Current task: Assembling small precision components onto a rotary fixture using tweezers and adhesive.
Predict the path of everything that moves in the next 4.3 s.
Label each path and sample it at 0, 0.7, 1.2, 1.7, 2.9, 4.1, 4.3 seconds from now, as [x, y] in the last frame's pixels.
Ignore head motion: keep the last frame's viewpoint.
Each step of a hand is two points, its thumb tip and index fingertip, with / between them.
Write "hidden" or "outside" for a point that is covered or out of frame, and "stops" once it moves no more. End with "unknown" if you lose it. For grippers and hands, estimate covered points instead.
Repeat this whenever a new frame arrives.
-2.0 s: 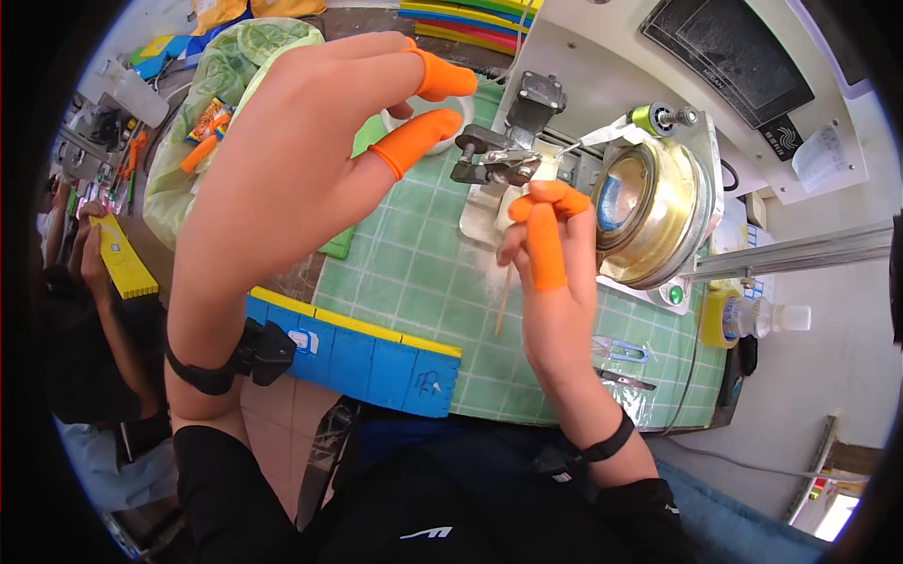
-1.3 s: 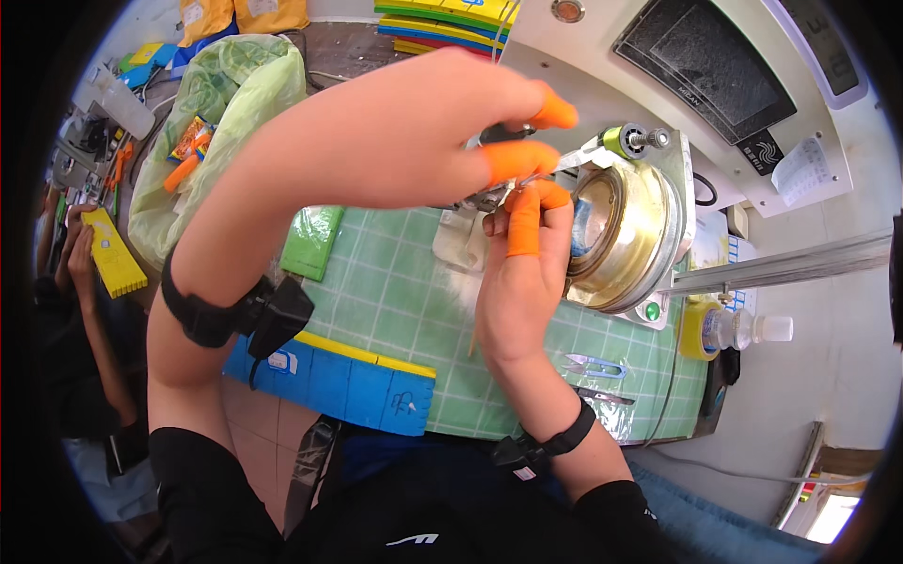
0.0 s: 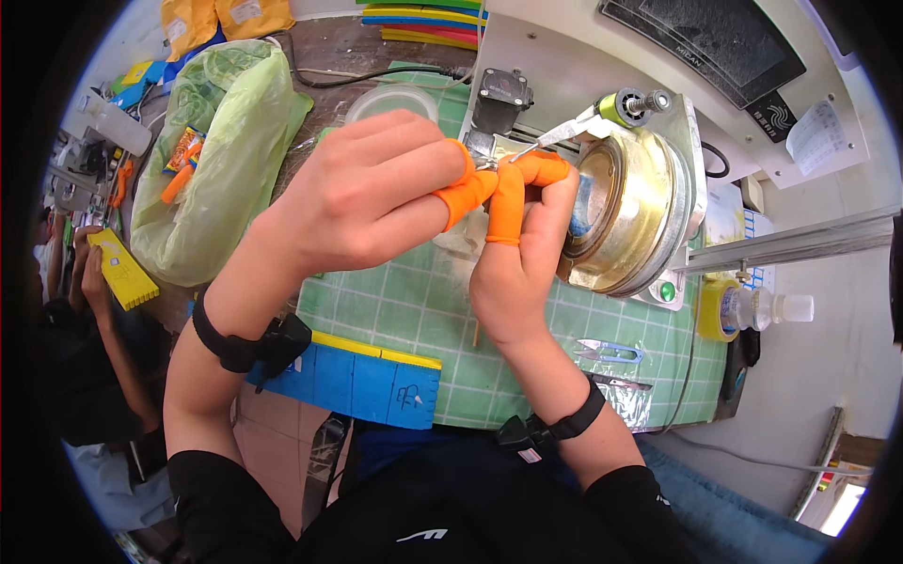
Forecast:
thin wooden stick: [476, 333] [476, 333] [476, 333] [476, 333] [476, 333] [499, 253] [501, 216]
left hand: [423, 219]/[462, 178] [386, 226]/[405, 193] [455, 49]/[486, 19] [475, 128]/[510, 116] [478, 104]/[492, 85] [462, 365]/[470, 345] [459, 367]/[464, 348]
right hand: [494, 186]/[509, 168] [520, 171]/[513, 162] [505, 170]/[497, 165] [513, 132]/[512, 114] [520, 140]/[519, 133] [501, 342]/[492, 308] [495, 321]/[505, 265]

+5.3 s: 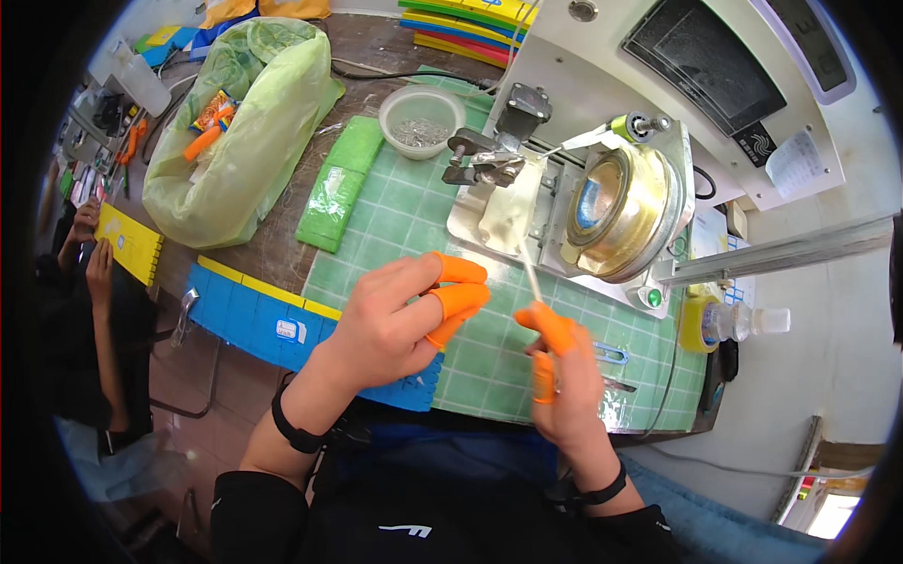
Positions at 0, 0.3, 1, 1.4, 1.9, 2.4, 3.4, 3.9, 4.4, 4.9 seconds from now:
thin wooden stick: [531, 272] [508, 297] stops
left hand: [467, 310]/[474, 292] [468, 310]/[478, 294] [309, 515]/[342, 500] [359, 319]/[383, 304] [357, 361]/[375, 341] [354, 325]/[373, 301] [393, 309]/[407, 279] [374, 314]/[389, 282] [370, 353]/[390, 331] [362, 390]/[387, 357]
right hand: [521, 356]/[538, 307] [527, 369]/[547, 308] [706, 492]/[723, 459] [700, 472]/[699, 446] [687, 492]/[674, 473] [688, 482]/[673, 464] [687, 480]/[670, 466] [688, 485]/[671, 468] [680, 499]/[668, 482] [677, 501]/[662, 488]

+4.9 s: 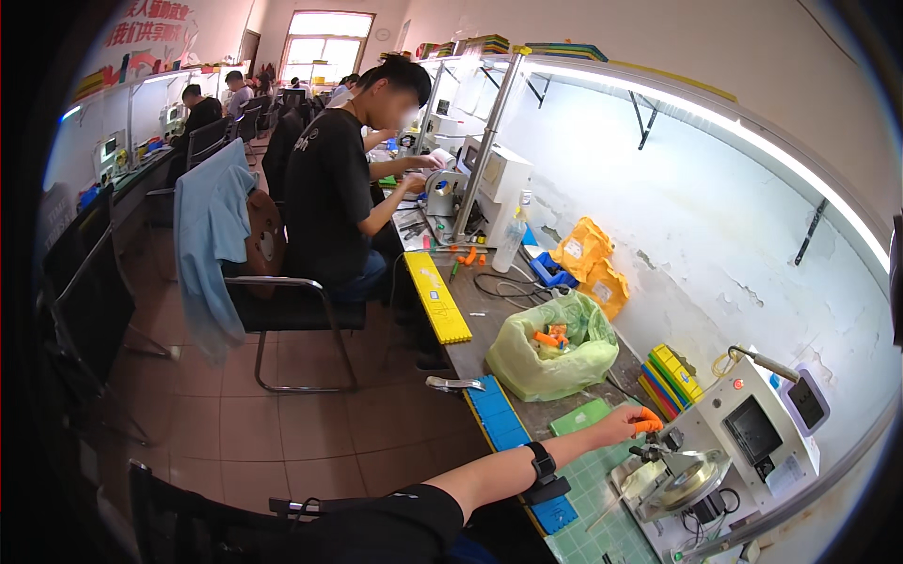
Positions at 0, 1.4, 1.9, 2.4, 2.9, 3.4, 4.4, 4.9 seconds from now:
left hand: [655, 426]/[659, 426] [653, 425]/[657, 425] [673, 400]/[683, 396] [692, 394]/[696, 394] [693, 395]/[697, 396] [695, 403]/[699, 404] [689, 399]/[693, 398] [694, 395]/[699, 395]
right hand: outside outside [706, 553]/[700, 550] [718, 549]/[716, 544] [717, 546]/[711, 543] [713, 554]/[710, 549] [799, 550]/[770, 549] unknown

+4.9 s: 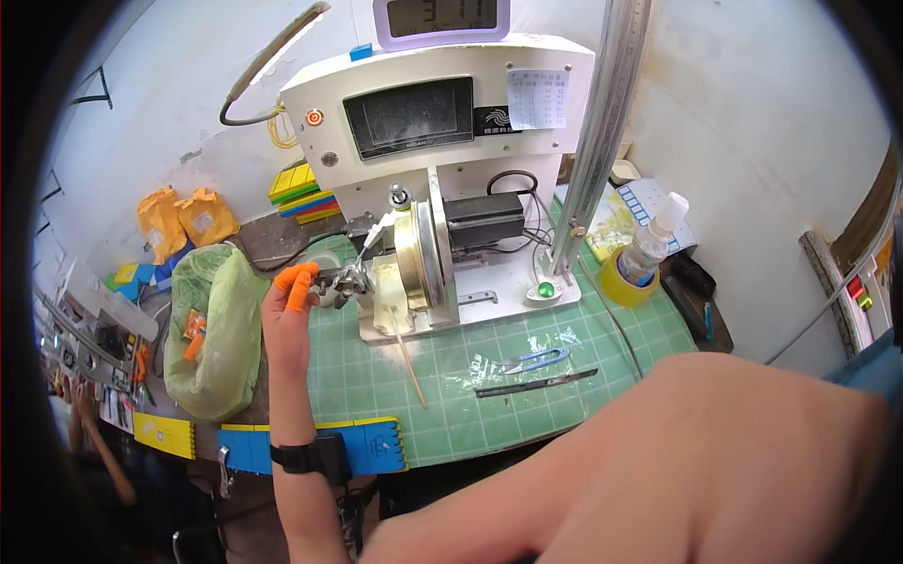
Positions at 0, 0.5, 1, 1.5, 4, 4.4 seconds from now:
left hand: [300, 280]/[307, 267] [300, 274]/[305, 263] [294, 269]/[299, 260] [298, 278]/[303, 269] [301, 316]/[305, 302] [300, 304]/[305, 291]

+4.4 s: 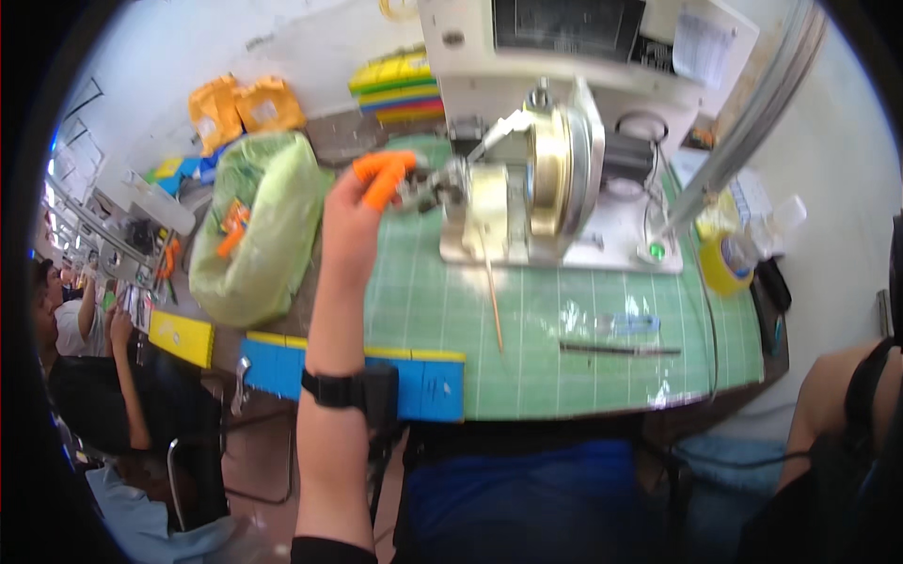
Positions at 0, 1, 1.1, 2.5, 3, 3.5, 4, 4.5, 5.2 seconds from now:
blue thread snips: [626, 324] [626, 324] [626, 324] [640, 333] [518, 321] [540, 260] [521, 238] [609, 343] [643, 361]
left hand: [399, 166]/[409, 152] [412, 173]/[421, 160] [415, 172]/[424, 160] [447, 146]/[455, 141] [443, 144]/[449, 135] [442, 144]/[444, 136] [440, 144]/[445, 136] [439, 158]/[444, 148] [329, 273]/[346, 255]

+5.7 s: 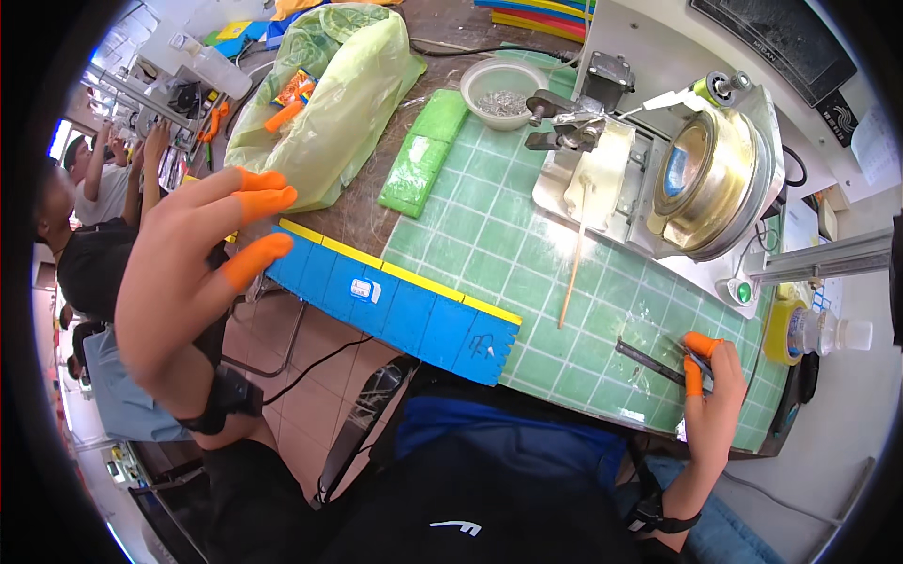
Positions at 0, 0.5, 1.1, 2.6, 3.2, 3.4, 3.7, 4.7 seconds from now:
blue thread snips: [694, 360] [685, 338] stops
clear plastic adhesive bottle: [820, 333] [820, 333] [820, 333] [820, 333] [820, 333] [820, 333] [820, 333] [805, 142]
left hand: [272, 251]/[280, 194] [625, 137]/[692, 84] [659, 124]/[693, 77] [659, 75]/[665, 56] [639, 142]/[667, 117] [667, 122]/[680, 102] [663, 109]/[661, 92] [572, 155]/[571, 133]
right hand: [691, 366]/[696, 343] [689, 348]/[712, 294] [691, 116]/[687, 83] [613, 105]/[641, 79] [644, 161]/[644, 129] [711, 196]/[675, 178] [813, 307]/[815, 293] [794, 116]/[745, 75]

